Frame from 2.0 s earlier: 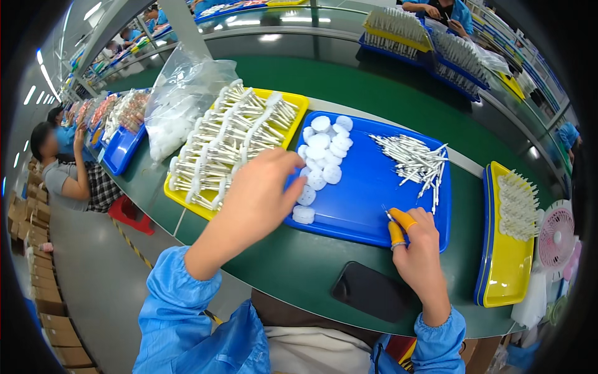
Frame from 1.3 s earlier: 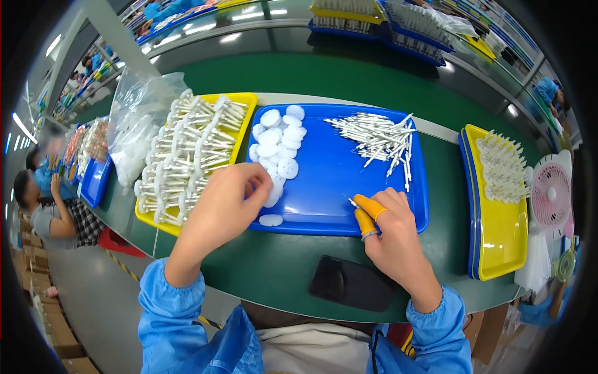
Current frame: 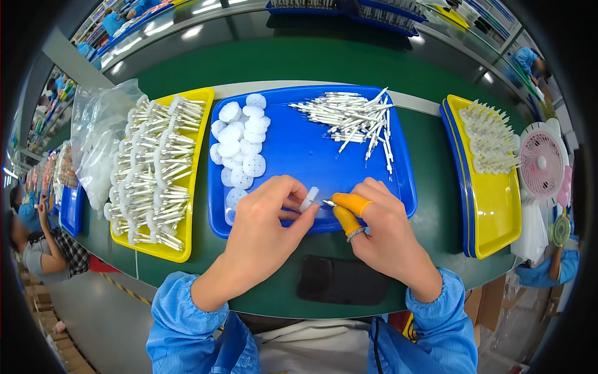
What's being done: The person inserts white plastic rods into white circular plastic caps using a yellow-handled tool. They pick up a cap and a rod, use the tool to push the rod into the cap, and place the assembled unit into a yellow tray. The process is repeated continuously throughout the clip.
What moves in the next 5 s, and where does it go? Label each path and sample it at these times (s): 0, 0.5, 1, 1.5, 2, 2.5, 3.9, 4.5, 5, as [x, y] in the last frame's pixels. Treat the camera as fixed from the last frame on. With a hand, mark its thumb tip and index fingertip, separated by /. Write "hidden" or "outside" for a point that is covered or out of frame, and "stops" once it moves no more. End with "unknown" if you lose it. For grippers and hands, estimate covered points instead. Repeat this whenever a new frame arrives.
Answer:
white rod with metal tip: [331, 203] [326, 207] [321, 213] [322, 210] [329, 217] [329, 222] hidden [322, 218] [329, 220]
white rod with metal tip: [388, 159] [388, 159] [388, 159] [388, 157] [343, 183] [323, 209] [320, 208] [326, 212] [332, 215]
white rod with metal tip: hidden hidden hidden hidden hidden hidden hidden [338, 196] [327, 202]
left hand: [313, 208]/[305, 198] [313, 211]/[309, 202] [313, 222]/[310, 209] [299, 200]/[298, 191] [306, 206]/[304, 199] [304, 207]/[308, 196] [311, 216]/[309, 204] [301, 202]/[298, 193] [309, 207]/[306, 197]
right hand: [351, 229]/[339, 207] [347, 235]/[339, 216] [341, 242]/[332, 225] [396, 164]/[387, 150] [367, 195]/[355, 182] [351, 232]/[330, 209] [336, 228]/[326, 213] [359, 215]/[347, 197] [355, 229]/[336, 205]

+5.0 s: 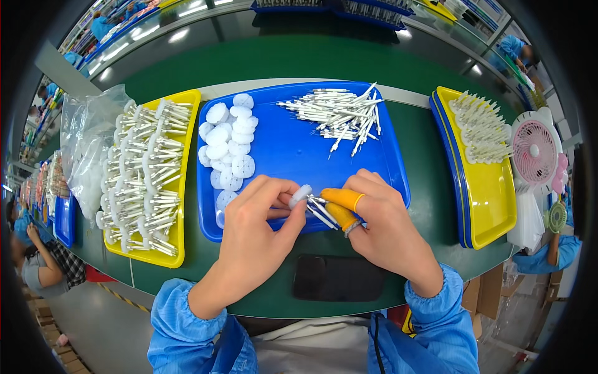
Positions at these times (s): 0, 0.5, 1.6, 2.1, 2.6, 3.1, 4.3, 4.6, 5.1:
white round plastic cap: [300, 195] [303, 199] [300, 194] [302, 196] [303, 201] [232, 169] hidden hidden hidden
white round plastic cap: hidden hidden hidden hidden hidden hidden [273, 200] [306, 190] [306, 197]
white rod with metal tip: [322, 218] hidden [309, 229] [321, 219] [291, 202] [258, 184] hidden hidden hidden
white rod with metal tip: [324, 212] hidden [317, 224] [322, 214] [287, 198] [249, 181] hidden hidden hidden
white rod with metal tip: [320, 199] [312, 202] [324, 218] hidden hidden hidden hidden hidden hidden
left hand: [301, 205]/[298, 195] [305, 209]/[300, 198] [297, 202]/[293, 193] [301, 206]/[296, 198] [305, 213]/[300, 203] [234, 174]/[226, 166] [269, 203]/[273, 194] [308, 198]/[305, 187] [305, 207]/[300, 196]
right hand: [349, 226]/[329, 202] [337, 234]/[332, 222] [346, 219]/[326, 198] [345, 223]/[326, 202] [335, 224]/[316, 207] [364, 154]/[355, 143] [339, 216]/[322, 188] [342, 228]/[327, 200] [341, 228]/[331, 211]

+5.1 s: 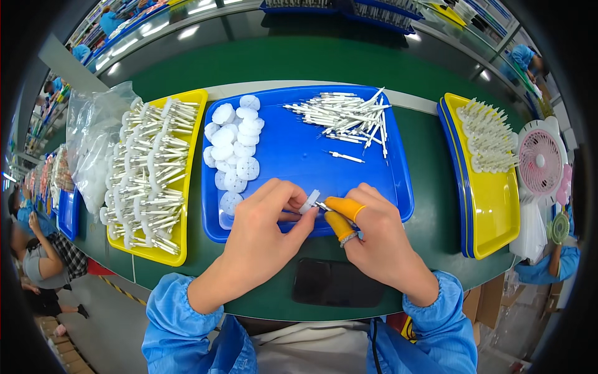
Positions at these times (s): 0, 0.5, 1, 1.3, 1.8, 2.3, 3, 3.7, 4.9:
white round plastic cap: [309, 201] [309, 210] [297, 194] [303, 199] [303, 201] [301, 200] [304, 207] [296, 197] [303, 202]
white rod with metal tip: [323, 207] [318, 213] [314, 216] [319, 224] [322, 221] [324, 218] [318, 219] [313, 219] hidden
white rod with metal tip: [346, 156] [346, 156] [337, 161] [314, 209] [317, 202] [314, 205] [312, 209] [315, 217] hidden
left hand: [308, 211]/[304, 200] [304, 221]/[306, 209] [299, 200]/[299, 190] [302, 205]/[304, 194] [303, 209]/[298, 200] [299, 206]/[293, 200] [299, 217]/[299, 207] [298, 202]/[296, 196] [301, 211]/[299, 201]
right hand: [344, 233]/[334, 216] [336, 238]/[331, 230] [354, 172]/[349, 157] [342, 231]/[318, 205] [347, 227]/[328, 204] [344, 229]/[325, 207] [337, 239]/[331, 226] [365, 128]/[359, 119] [335, 233]/[324, 219]

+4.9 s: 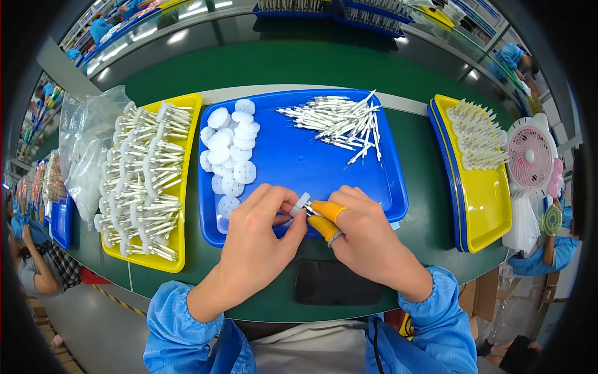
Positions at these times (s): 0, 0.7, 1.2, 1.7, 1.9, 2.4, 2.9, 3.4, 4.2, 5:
white round plastic cap: [300, 204] [297, 202] [296, 202] [300, 203] [299, 204] [298, 209] [274, 181] [145, 189] hidden hidden
white round plastic cap: hidden hidden hidden hidden hidden hidden hidden hidden [233, 192] [299, 200]
white rod with metal tip: hidden hidden [309, 232] [314, 231] [317, 224] [307, 213] [296, 200] hidden hidden hidden
white rod with metal tip: hidden hidden [314, 227] [318, 228] [319, 221] [309, 208] [299, 195] hidden hidden hidden
white rod with metal tip: [312, 209] [305, 206] [320, 220] [323, 223] [319, 218] [310, 205] [301, 191] hidden hidden hidden
white rod with metal tip: hidden hidden [329, 185] [316, 208] [314, 206] [309, 209] hidden hidden hidden hidden
white rod with metal tip: hidden hidden hidden hidden hidden hidden hidden hidden [327, 193] [313, 207]
left hand: [298, 213]/[296, 203] [296, 216]/[293, 204] [298, 209]/[292, 202] [297, 211]/[295, 203] [298, 212]/[293, 206] [298, 220]/[294, 208] [274, 190]/[269, 183] [149, 177]/[140, 175] [234, 194]/[226, 183] [295, 204]/[292, 186]
right hand: [332, 233]/[321, 220] [329, 223]/[319, 213] [350, 199]/[338, 183] [343, 226]/[321, 206] [343, 228]/[323, 207] [332, 237]/[321, 226] [379, 160]/[370, 148] [374, 170]/[363, 158] [342, 207]/[328, 189] [339, 238]/[325, 208]

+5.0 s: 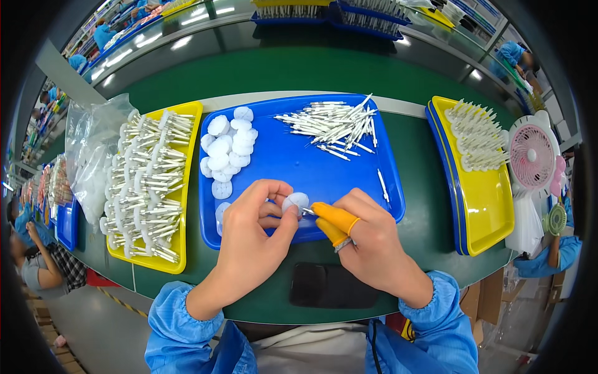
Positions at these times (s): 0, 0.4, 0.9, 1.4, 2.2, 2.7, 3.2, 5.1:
white rod with metal tip: [309, 211] [309, 218] [311, 214] [311, 216] [313, 222] [322, 231] [321, 237] [306, 227]
white rod with metal tip: [382, 185] [382, 185] [382, 185] [382, 185] [380, 174] [361, 192] [312, 221] [306, 222]
left hand: [291, 208]/[289, 191] [294, 209]/[291, 199] [294, 213]/[287, 204] [302, 222]/[299, 211] [293, 213]/[290, 202] [302, 220]/[300, 212] [302, 218]/[304, 206] [290, 208]/[286, 199]
right hand: [335, 241]/[321, 212] [336, 246]/[322, 225] [337, 244]/[328, 226] [332, 242]/[322, 225] [394, 201]/[386, 183] [381, 202]/[369, 184] [343, 239]/[321, 221] [348, 204]/[336, 188]

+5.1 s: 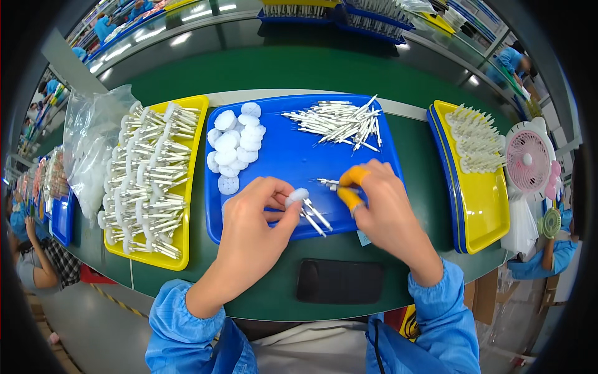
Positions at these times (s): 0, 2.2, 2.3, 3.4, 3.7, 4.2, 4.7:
white round plastic cap: [296, 197] [301, 201] [301, 201] [304, 209] [267, 200] [157, 250] [154, 253]
white rod with metal tip: [313, 223] [310, 234] [310, 234] [294, 225] [290, 223] [178, 253] [173, 257]
white rod with metal tip: [319, 217] [316, 228] [316, 228] [298, 219] [293, 217] [178, 245] [172, 252]
white rod with metal tip: [329, 182] [324, 223] [324, 221] [302, 213] [296, 210] [176, 242] [171, 246]
left hand: [297, 204]/[293, 195] [297, 209]/[296, 199] [297, 209]/[297, 200] [307, 221]/[302, 212] [270, 210]/[264, 201] [165, 263]/[152, 253] [267, 216]/[256, 195]
right hand: [353, 201]/[341, 186] [344, 232]/[321, 208] [345, 232]/[321, 208] [328, 226]/[315, 213] [328, 210]/[327, 193] [331, 211]/[332, 198] [372, 166]/[360, 148]

